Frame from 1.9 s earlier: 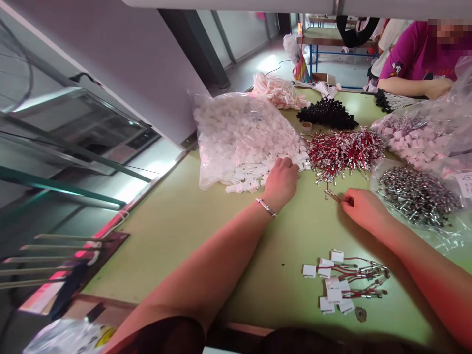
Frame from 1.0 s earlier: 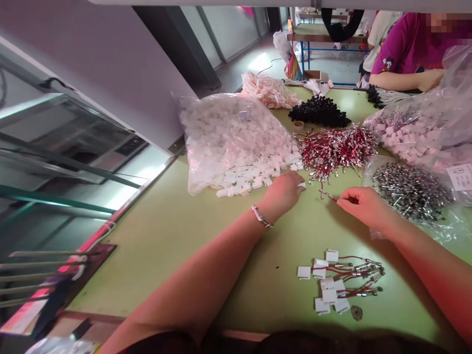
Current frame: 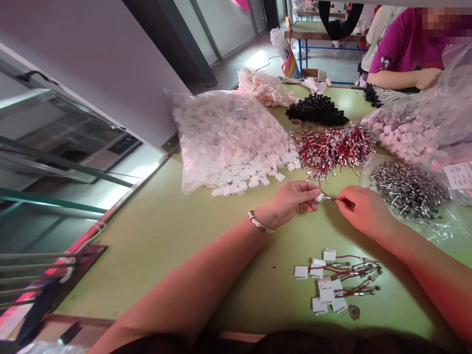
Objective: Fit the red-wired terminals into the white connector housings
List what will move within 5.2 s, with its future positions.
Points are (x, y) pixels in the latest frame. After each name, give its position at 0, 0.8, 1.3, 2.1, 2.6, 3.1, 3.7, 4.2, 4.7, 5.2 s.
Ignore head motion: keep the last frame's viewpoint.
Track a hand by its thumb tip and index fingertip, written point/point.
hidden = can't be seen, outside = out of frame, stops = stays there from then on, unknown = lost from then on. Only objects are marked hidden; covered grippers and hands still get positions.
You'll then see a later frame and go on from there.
white connector housing: (319, 197) hidden hidden hidden hidden (305, 254) stops
red wire with metal terminals: (332, 199) (334, 210) (333, 205) (332, 197) (334, 206) (326, 243) (326, 249) stops
red wire with metal terminals: hidden (334, 198) (334, 198) (334, 198) (334, 198) (334, 198) (334, 198) (318, 190) (334, 196) (332, 200)
left hand: (324, 192)/(321, 195) (332, 216)/(323, 216) (331, 212)/(325, 213) (331, 200)/(324, 216) (328, 210)/(324, 218) (318, 187)/(319, 188) (329, 201)/(328, 208) (318, 185)/(321, 180) (332, 198)/(335, 206) (329, 203)/(329, 204)
right hand: (340, 201)/(341, 209) (352, 192)/(355, 201) (368, 184)/(368, 188) (337, 198)/(335, 203) (338, 208)/(341, 216) (340, 238)/(351, 247) (386, 193)/(387, 191) (377, 186)/(370, 186) (337, 193)/(340, 197) (334, 199)/(340, 202)

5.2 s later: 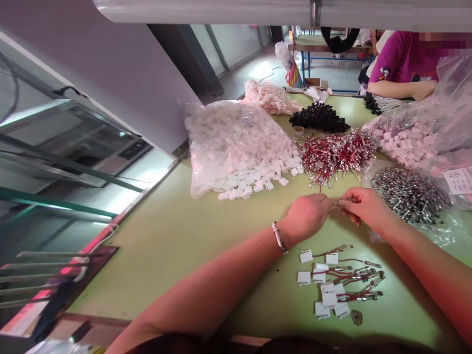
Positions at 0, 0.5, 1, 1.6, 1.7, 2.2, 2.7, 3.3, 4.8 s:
white connector housing: hidden hidden (283, 184) (306, 183) (320, 193) (324, 201) (326, 219) (319, 244) (319, 244)
red wire with metal terminals: (333, 204) (321, 199) (340, 189) (339, 192) (339, 193) (337, 199) (335, 217) (341, 242) (341, 242)
left hand: (330, 207)/(330, 208) (325, 200)/(330, 203) (286, 187)/(286, 189) (308, 188)/(310, 186) (321, 195)/(323, 191) (329, 205)/(328, 200) (332, 225)/(328, 223) (312, 197)/(318, 203) (302, 175)/(307, 169)
right hand: (336, 203)/(341, 207) (339, 206)/(327, 205) (348, 195)/(345, 196) (346, 195)/(343, 199) (346, 196)/(343, 200) (345, 200)/(340, 206) (336, 218)/(339, 225) (361, 200)/(369, 211) (333, 207)/(330, 212)

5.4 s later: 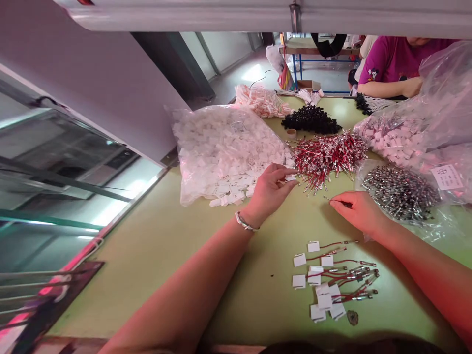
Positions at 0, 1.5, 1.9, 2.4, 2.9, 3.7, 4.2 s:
white connector housing: (291, 178) (317, 218) (317, 214) (314, 213) hidden hidden hidden
red wire with metal terminals: (330, 201) (325, 215) (324, 212) (330, 216) (333, 214) (327, 213) (338, 243)
left hand: (296, 183)/(297, 177) (322, 216)/(322, 217) (322, 214)/(321, 214) (317, 213)/(322, 216) (330, 211)/(327, 218) (323, 215)/(319, 223) (336, 237)/(322, 241)
right hand: (333, 203)/(330, 210) (326, 216)/(334, 228) (328, 213)/(328, 221) (337, 204)/(338, 206) (363, 182)/(364, 186) (330, 212)/(335, 220) (339, 184)/(328, 179)

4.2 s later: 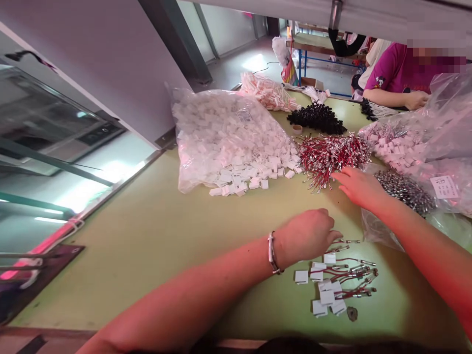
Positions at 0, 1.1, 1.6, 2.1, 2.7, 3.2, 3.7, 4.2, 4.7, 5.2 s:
red wire with metal terminals: (341, 242) (349, 261) (324, 265) stops
small bunch of red wires: hidden (320, 202) (335, 200) (337, 204) (326, 201) stops
white connector housing: hidden hidden hidden hidden hidden hidden hidden hidden (290, 175) (332, 203)
red wire with metal terminals: hidden hidden hidden hidden hidden (339, 207) (341, 219) (341, 209) (342, 201) (345, 203)
left hand: (340, 236)/(324, 239) (346, 259)/(338, 262) (331, 204)/(331, 204) (332, 200)/(331, 201) (326, 193)/(334, 194) (338, 208)/(336, 218) (339, 220)/(340, 221) (338, 210)/(337, 215) (292, 179)/(290, 177) (338, 205)/(331, 203)
right hand: (343, 186)/(332, 179) (331, 196)/(329, 200) (375, 192)/(372, 197) (368, 200)/(367, 201) (360, 198)/(355, 198) (346, 209)/(341, 212) (344, 221)/(345, 230) (349, 213)/(338, 206) (350, 204)/(344, 209) (351, 206)/(346, 211)

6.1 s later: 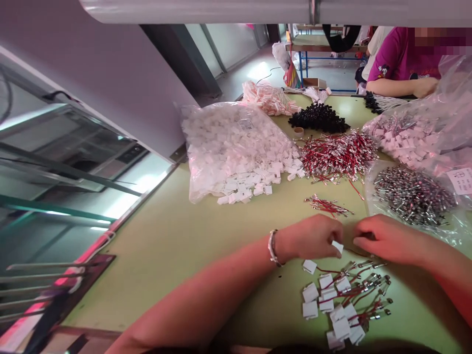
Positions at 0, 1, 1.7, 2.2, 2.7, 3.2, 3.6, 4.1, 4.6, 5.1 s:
small bunch of red wires: (328, 206) (324, 206) (340, 203) (340, 203) (325, 202) (338, 197) (341, 201) (334, 197) (334, 193) (339, 201)
white connector housing: (337, 247) (308, 177) (330, 197) (318, 189) (317, 189) (331, 201) hidden hidden hidden (318, 195)
left hand: (340, 257)/(341, 250) (309, 179)/(312, 174) (332, 199)/(333, 197) (320, 191)/(321, 186) (315, 191)/(324, 188) (336, 203)/(339, 202) (337, 203)/(333, 211) (342, 209)/(339, 218) (334, 202)/(330, 211) (321, 199)/(324, 195)
right hand: (355, 236)/(363, 248) (344, 214)/(336, 216) (348, 201)/(343, 205) (342, 199)/(340, 203) (337, 202)/(335, 205) (336, 198)/(338, 203) (338, 194)/(341, 202) (336, 196)/(338, 205) (343, 199)/(345, 211) (351, 211)/(356, 219)

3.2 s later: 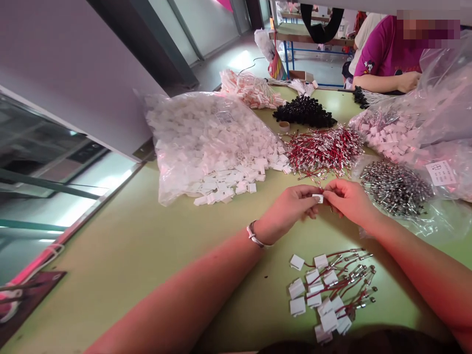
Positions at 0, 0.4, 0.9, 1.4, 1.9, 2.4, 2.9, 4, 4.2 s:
white connector housing: (318, 198) hidden hidden hidden (304, 192) (308, 193) (313, 195) hidden hidden
left hand: (322, 199)/(326, 198) (323, 199)/(320, 207) (329, 205)/(326, 214) (320, 198)/(316, 207) (307, 196)/(310, 192) (317, 197)/(319, 203) (318, 196)/(322, 185) (323, 208)/(326, 201) (312, 207)/(322, 210)
right hand: (322, 194)/(325, 199) (324, 189)/(327, 198) (322, 192)/(325, 201) (329, 195)/(332, 207) (338, 206)/(343, 214) (335, 207)/(336, 206) (335, 197)/(334, 203) (338, 199)/(333, 204) (365, 187)/(367, 189)

